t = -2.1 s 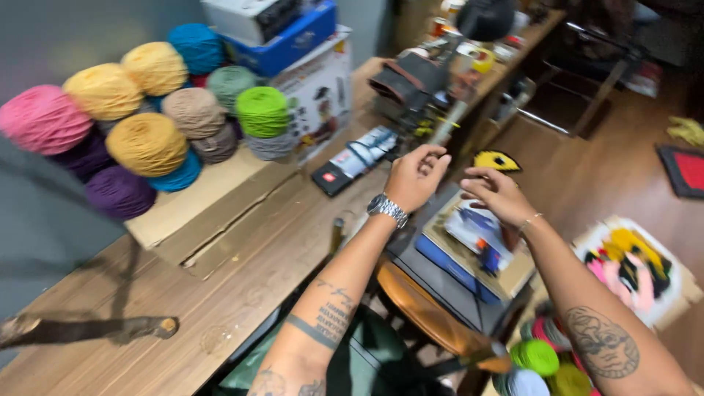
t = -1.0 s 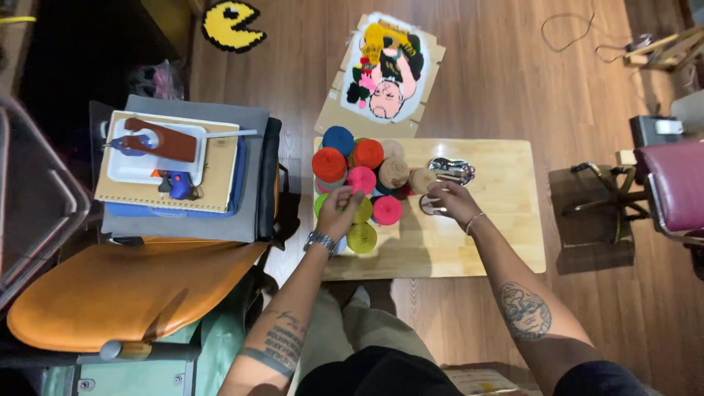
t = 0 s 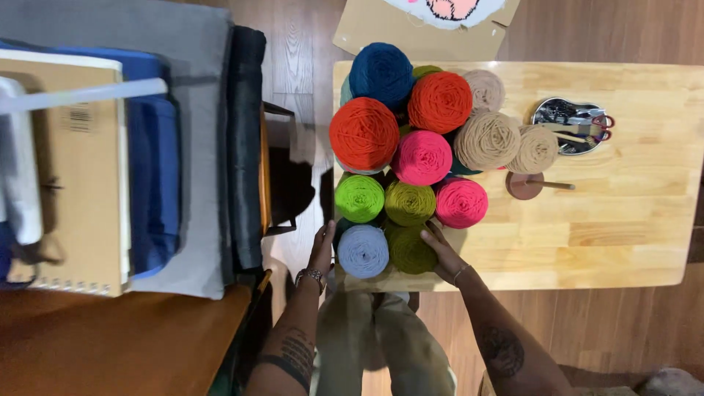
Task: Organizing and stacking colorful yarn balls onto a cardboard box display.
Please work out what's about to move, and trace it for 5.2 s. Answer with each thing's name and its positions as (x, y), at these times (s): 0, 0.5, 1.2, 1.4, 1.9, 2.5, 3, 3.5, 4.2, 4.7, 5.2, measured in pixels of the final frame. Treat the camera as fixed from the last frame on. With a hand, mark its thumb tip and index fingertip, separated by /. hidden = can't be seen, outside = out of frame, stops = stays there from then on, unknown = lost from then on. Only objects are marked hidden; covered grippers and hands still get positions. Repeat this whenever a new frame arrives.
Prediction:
light blue yarn ball: (363, 251) (366, 275) outside outside hidden hidden hidden hidden hidden hidden hidden
sage green yarn ball: (350, 228) (356, 245) (262, 381) outside hidden hidden hidden hidden hidden hidden hidden
olive green yarn stack: (412, 250) (415, 268) (457, 347) outside hidden hidden hidden hidden hidden hidden hidden
left hand: (332, 224)/(331, 224) (335, 252)/(339, 254) outside/(255, 363) outside unknown
right hand: (424, 233)/(421, 220) (430, 258)/(414, 245) (501, 331)/(439, 302) outside/(398, 393) unknown

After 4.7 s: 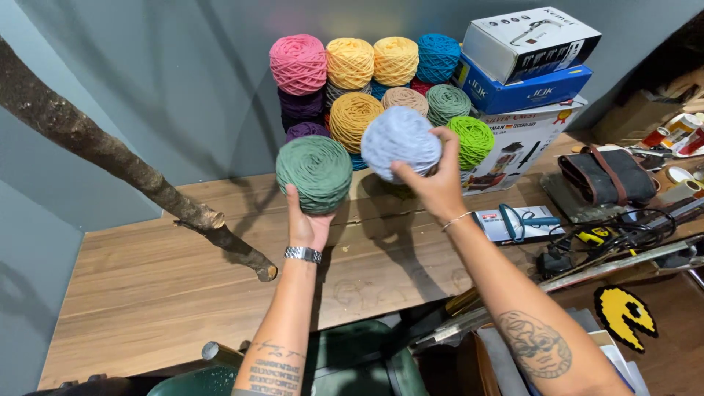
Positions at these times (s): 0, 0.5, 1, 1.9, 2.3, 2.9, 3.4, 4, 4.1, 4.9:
light blue yarn ball: (398, 143) (374, 177) (358, 180) (461, 77) (460, 82) (461, 78) (469, 88) stops
sage green yarn ball: (313, 173) (287, 169) (281, 205) (312, 172) (403, 86) (412, 79) (416, 80) (451, 20) (458, 18) (469, 29)
left hand: (287, 187)/(311, 171) (266, 189)/(284, 170) (260, 221)/(279, 203) (293, 188)/(309, 170) (389, 81)/(394, 87) (411, 77)/(379, 59) (431, 115)/(400, 45) (462, 48)/outside (471, 45)/outside (466, 54)/(449, 10)
right hand: (393, 166)/(427, 131) (365, 202)/(397, 165) (348, 202)/(375, 171) (450, 93)/(491, 66) (446, 106)/(486, 73) (465, 98)/(469, 74) (485, 143)/(500, 107) (513, 158)/(525, 134) (523, 163)/(534, 138) (557, 182)/(561, 166)

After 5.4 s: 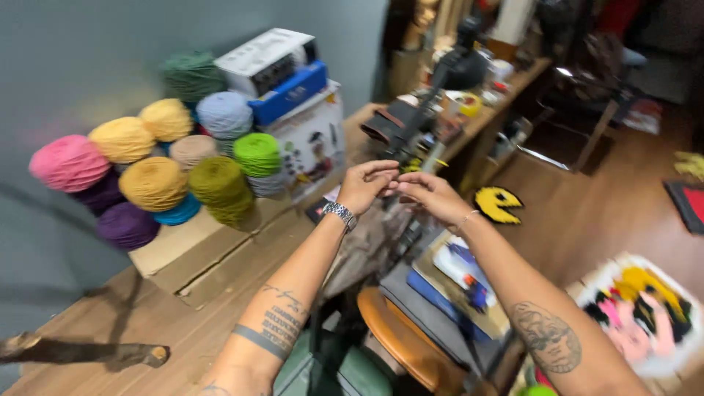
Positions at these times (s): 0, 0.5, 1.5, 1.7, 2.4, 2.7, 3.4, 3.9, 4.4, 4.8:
smaller tan yarn ball: hidden hidden outside outside outside outside outside outside (628, 394) hidden
larger tan yarn ball: hidden outside outside outside outside outside outside outside (582, 391) (409, 388)
dark green yarn ball: hidden hidden outside outside outside outside outside outside outside (507, 270)
left hand: (391, 170)/(394, 163) outside/(672, 337) outside outside outside outside outside (543, 395)/outside (538, 383)/(598, 376) outside/(403, 363)
right hand: (402, 183)/(398, 180) outside outside outside outside outside outside outside outside (564, 274)/(492, 264)

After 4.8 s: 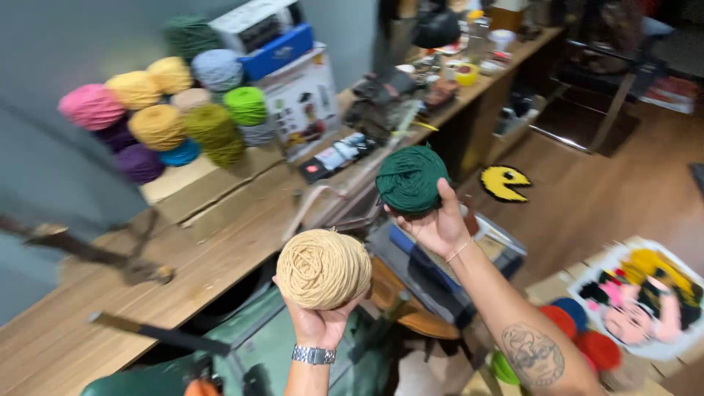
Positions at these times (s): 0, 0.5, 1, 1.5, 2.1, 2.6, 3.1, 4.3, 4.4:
smaller tan yarn ball: hidden hidden hidden hidden (129, 212) (120, 151) (134, 96) (111, 94) (111, 94)
larger tan yarn ball: (321, 268) (191, 268) (158, 269) (155, 222) (138, 100) (172, 82) stops
dark green yarn ball: (411, 179) (240, 156) (194, 170) (184, 166) stops
left hand: (273, 279)/(318, 250) (135, 293)/(179, 254) (110, 297)/(146, 260) (115, 247)/(147, 222) (134, 223)/(141, 222) (126, 160)/(134, 164) (136, 96)/(127, 115) (257, 151)/(267, 162) (279, 170)/(292, 182)
right hand: (450, 176)/(400, 175) (244, 145)/(227, 164) (189, 166)/(199, 176) (171, 162)/(179, 182) (129, 114)/(133, 81) (161, 91)/(172, 64) (217, 96)/(214, 78) (279, 142)/(286, 127) (297, 163)/(303, 151)

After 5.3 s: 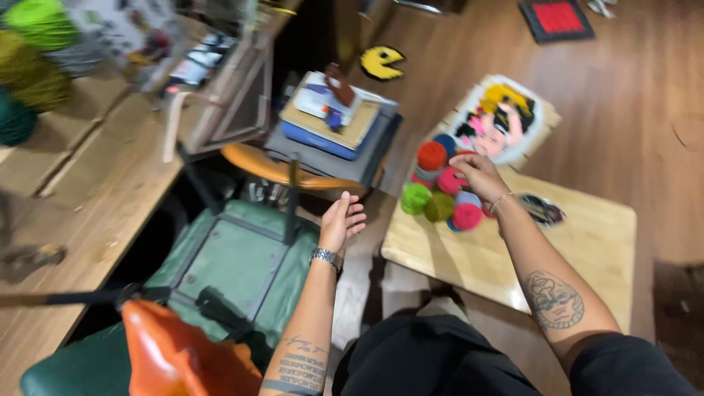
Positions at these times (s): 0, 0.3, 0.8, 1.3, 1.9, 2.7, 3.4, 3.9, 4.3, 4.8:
smaller hot pink yarn ball: hidden (495, 204) (495, 204) (495, 204) (492, 203) (471, 224) (512, 183) (426, 134) (336, 107) (171, 117)
larger hot pink yarn ball: (466, 216) (466, 216) (466, 216) (466, 216) (466, 216) (460, 216) (484, 186) (422, 158) (344, 147) (195, 162)
turquoise yarn ball: hidden hidden hidden hidden (460, 204) (458, 205) (465, 178) (406, 173) (344, 179) (217, 191)
left hand: (346, 194)/(358, 199) (417, 180)/(426, 187) (469, 175)/(474, 184) (458, 208)/(452, 214) (458, 218)/(448, 222) (453, 216)/(451, 220) (475, 188)/(456, 178) (403, 174)/(397, 165) (319, 174)/(326, 154) (175, 192)/(188, 168)
right hand: (453, 163)/(451, 161) (530, 181)/(526, 183) (572, 177)/(569, 182) (513, 205)/(512, 209) (488, 209)/(495, 191) (488, 203)/(473, 208) (528, 156)/(503, 170) (444, 85)/(421, 105) (370, 95)/(330, 56) (183, 138)/(121, 81)

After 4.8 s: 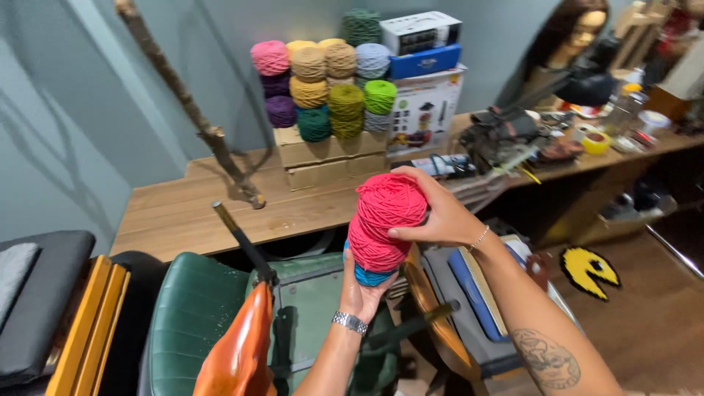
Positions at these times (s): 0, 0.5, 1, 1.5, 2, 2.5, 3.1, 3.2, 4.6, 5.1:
smaller hot pink yarn ball: (392, 202) (310, 136) (269, 119) (274, 119) (280, 122) (280, 122) (280, 122) (280, 122) (280, 122) hidden
larger hot pink yarn ball: (377, 244) (316, 194) (275, 178) (264, 152) (249, 99) (264, 85) (272, 87) (272, 87) (272, 87) hidden
turquoise yarn ball: (368, 273) (317, 217) (277, 195) (262, 169) (255, 149) (250, 142) (285, 84) (292, 86) (315, 95) hidden
left hand: (345, 248)/(367, 236) (291, 212)/(307, 202) (253, 196)/(272, 186) (246, 169)/(263, 164) (248, 157)/(260, 159) (241, 151)/(253, 154) (285, 115)/(305, 132) (297, 118)/(314, 136) (461, 146)/(463, 149) (681, 326)/(670, 338)
right hand: (392, 236)/(393, 173) (315, 144)/(300, 115) (263, 130)/(265, 101) (266, 131)/(271, 102) (255, 110)/(241, 84) (261, 96)/(259, 73) (297, 112)/(297, 82) (301, 113)/(303, 85) (444, 171)/(450, 153) (647, 386)/(660, 380)

